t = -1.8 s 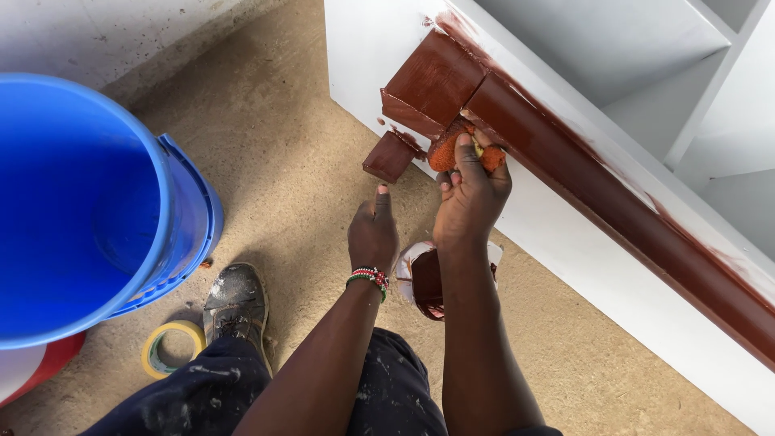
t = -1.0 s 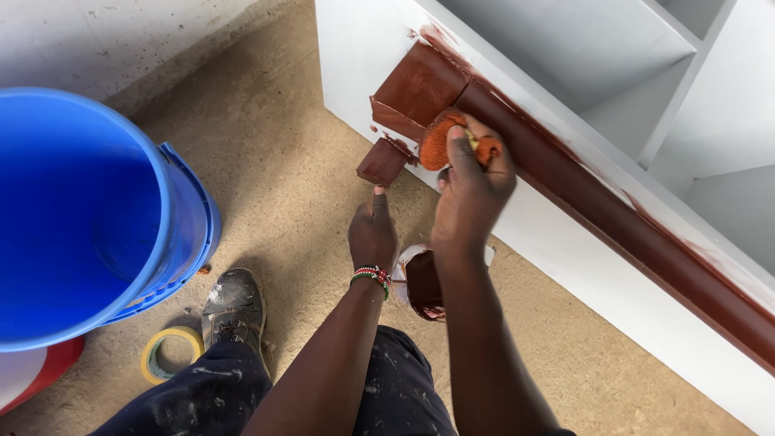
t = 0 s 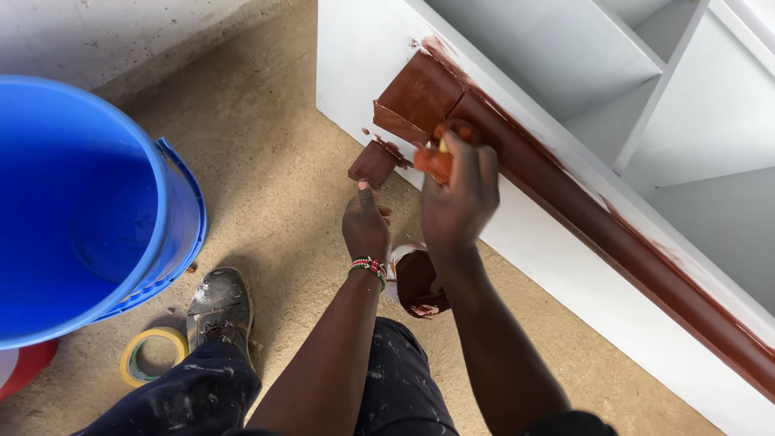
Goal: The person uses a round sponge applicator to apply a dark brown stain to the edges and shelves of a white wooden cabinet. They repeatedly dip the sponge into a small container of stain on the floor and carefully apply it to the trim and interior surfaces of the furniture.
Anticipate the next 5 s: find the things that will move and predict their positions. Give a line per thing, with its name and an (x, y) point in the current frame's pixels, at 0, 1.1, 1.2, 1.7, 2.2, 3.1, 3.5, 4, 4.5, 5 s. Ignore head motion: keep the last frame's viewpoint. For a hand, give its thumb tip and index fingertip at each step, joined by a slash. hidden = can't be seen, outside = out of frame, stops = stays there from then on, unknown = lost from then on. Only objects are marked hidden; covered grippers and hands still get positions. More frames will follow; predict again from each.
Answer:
round orange sponge applicator: (443, 148) (551, 249) (617, 290) (599, 233) (502, 131) (411, 95) (382, 85) (379, 108) (376, 133) (409, 176)
left hand: (363, 181)/(382, 199) (426, 210)/(451, 227) (469, 220)/(497, 242) (427, 196)/(485, 195) (343, 186)/(405, 169) (305, 174)/(364, 150) (304, 171)/(361, 144) (275, 201)/(323, 171) (273, 204)/(325, 181) (283, 203)/(332, 179)
right hand: (431, 143)/(444, 134) (540, 244)/(554, 235) (617, 293)/(626, 287) (608, 235)/(605, 243) (507, 132)/(509, 144) (413, 90)/(422, 101) (370, 68)/(381, 76) (332, 174)/(344, 155) (366, 156)/(346, 140) (401, 189)/(388, 172)

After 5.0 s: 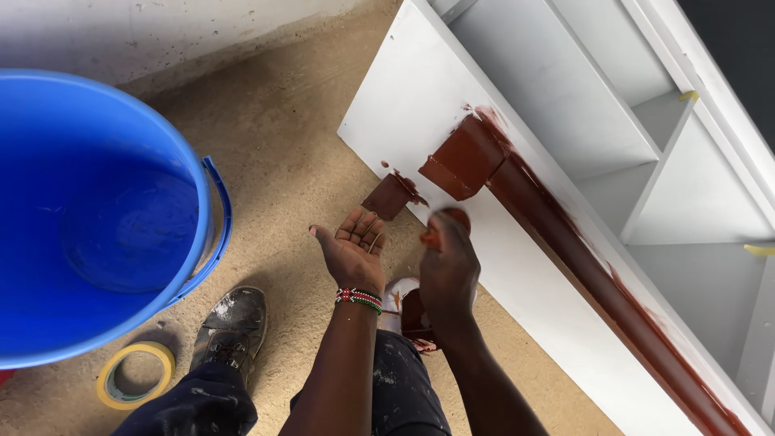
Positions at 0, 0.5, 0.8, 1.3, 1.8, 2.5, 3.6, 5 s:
round orange sponge applicator: (447, 226) (455, 237) (493, 158) (482, 134) (338, 127) (442, 324) (427, 318) (413, 305)
left hand: (310, 230)/(358, 211) (330, 220)/(383, 203) (340, 219)/(392, 202) (333, 215)/(383, 197) (337, 219)/(382, 212) (397, 233)/(408, 255) (412, 254)/(405, 281) (371, 236)/(376, 258)
right hand: (437, 237)/(427, 220) (451, 249)/(453, 221) (504, 152)/(503, 137) (490, 130)/(494, 117) (350, 140)/(345, 126) (445, 322)/(458, 324) (432, 306)/(431, 313) (423, 300)/(421, 300)

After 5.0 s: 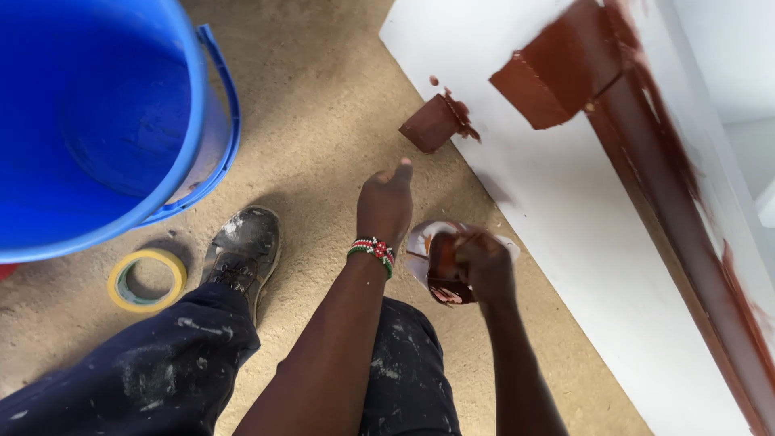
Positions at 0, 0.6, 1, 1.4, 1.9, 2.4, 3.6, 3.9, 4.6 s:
round orange sponge applicator: (447, 252) (402, 156) (401, 150) (404, 114) (432, 131) (462, 150) (445, 154) (419, 178) (400, 140)
left hand: (408, 164)/(409, 192) (362, 139)/(385, 163) (356, 136)/(374, 155) (347, 132)/(369, 153) (341, 132)/(368, 146) (346, 125)/(359, 139) (377, 135)/(400, 144) (369, 132)/(393, 141) (332, 127)/(359, 132)
right hand: (459, 248)/(456, 247) (414, 156)/(406, 154) (412, 159)/(406, 142) (414, 124)/(409, 115) (397, 88)/(405, 94) (467, 152)/(470, 138) (450, 155)/(454, 149) (428, 182)/(426, 182) (398, 140)/(404, 143)

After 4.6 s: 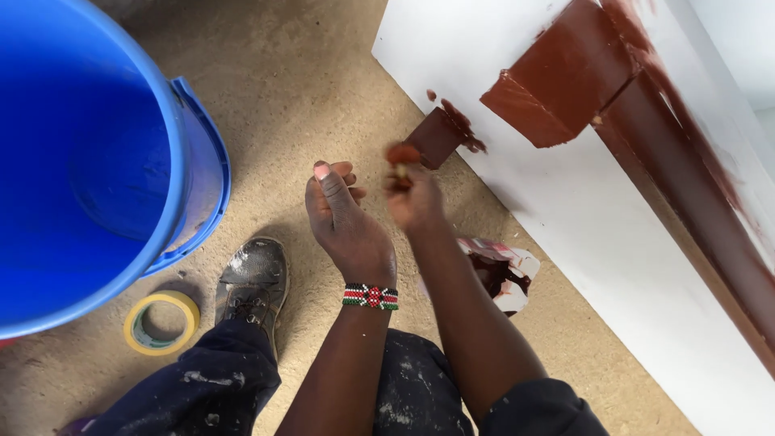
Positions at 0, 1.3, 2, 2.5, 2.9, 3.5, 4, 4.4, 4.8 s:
round orange sponge applicator: (402, 162) (521, 352) (474, 279) (471, 279) (476, 292) (470, 280) (465, 306) (463, 309) (463, 299)
left hand: (318, 169)/(348, 169) (446, 406)/(500, 425) (465, 346)/(471, 332) (434, 352)/(463, 328) (422, 347)/(454, 325) (418, 348)/(450, 327) (410, 356)/(444, 333) (407, 358)/(442, 336) (403, 357)/(442, 334)
right hand: (399, 162)/(406, 165) (529, 352)/(519, 348) (473, 281)/(473, 267) (470, 281)/(473, 287) (486, 285)/(494, 286) (470, 282)/(472, 285) (476, 305)/(473, 295) (474, 299)/(476, 299) (474, 292)/(476, 298)

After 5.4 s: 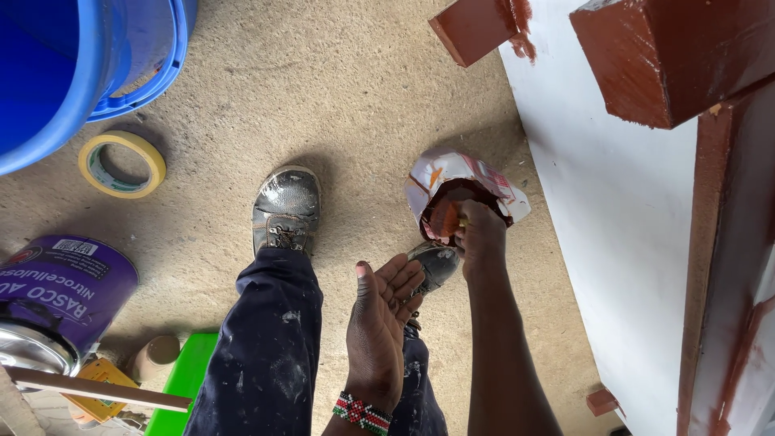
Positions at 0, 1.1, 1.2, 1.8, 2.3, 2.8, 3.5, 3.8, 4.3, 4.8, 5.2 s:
round orange sponge applicator: (448, 218) (537, 357) (580, 393) outside hidden hidden hidden hidden hidden hidden hidden
left hand: (356, 272)/(405, 253) (410, 331)/(424, 315) (465, 353)/(475, 323) unknown
right hand: (459, 209)/(463, 218) (557, 398)/(528, 347) (596, 432)/(573, 382) outside unknown

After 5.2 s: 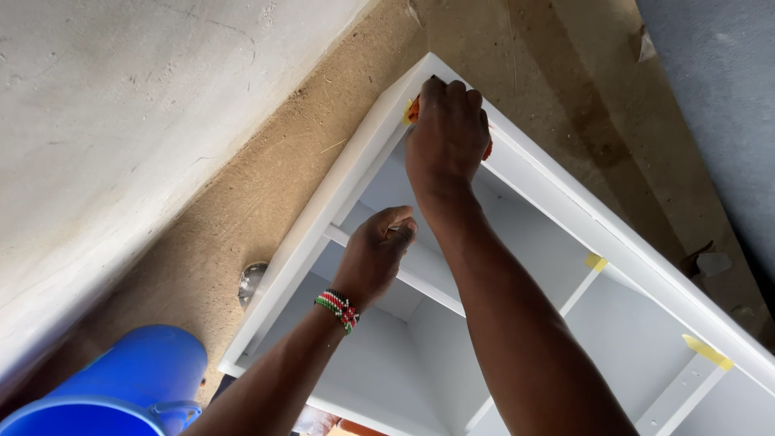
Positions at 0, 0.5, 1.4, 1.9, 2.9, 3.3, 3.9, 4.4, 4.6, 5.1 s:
round orange sponge applicator: (415, 110) (426, 103) (511, 177) (515, 186) (493, 46) (515, 73) (504, 189) (479, 168) (497, 149) (564, 107)
left hand: (411, 225)/(407, 213) (399, 217)/(407, 203) (428, 229)/(429, 223) (434, 230)/(445, 228) (416, 230)/(436, 230) (437, 232)/(455, 230) (424, 233)/(435, 235) (409, 225)/(423, 229) (405, 221)/(420, 225) (417, 238)/(441, 237)
right hand: (430, 119)/(429, 105) (437, 120)/(432, 97) (506, 176)/(514, 177) (502, 217)/(499, 195) (451, 83)/(462, 68) (476, 99)/(486, 90) (503, 213)/(512, 202) (483, 172)/(491, 148) (499, 175)/(498, 162) (509, 128)/(540, 104)

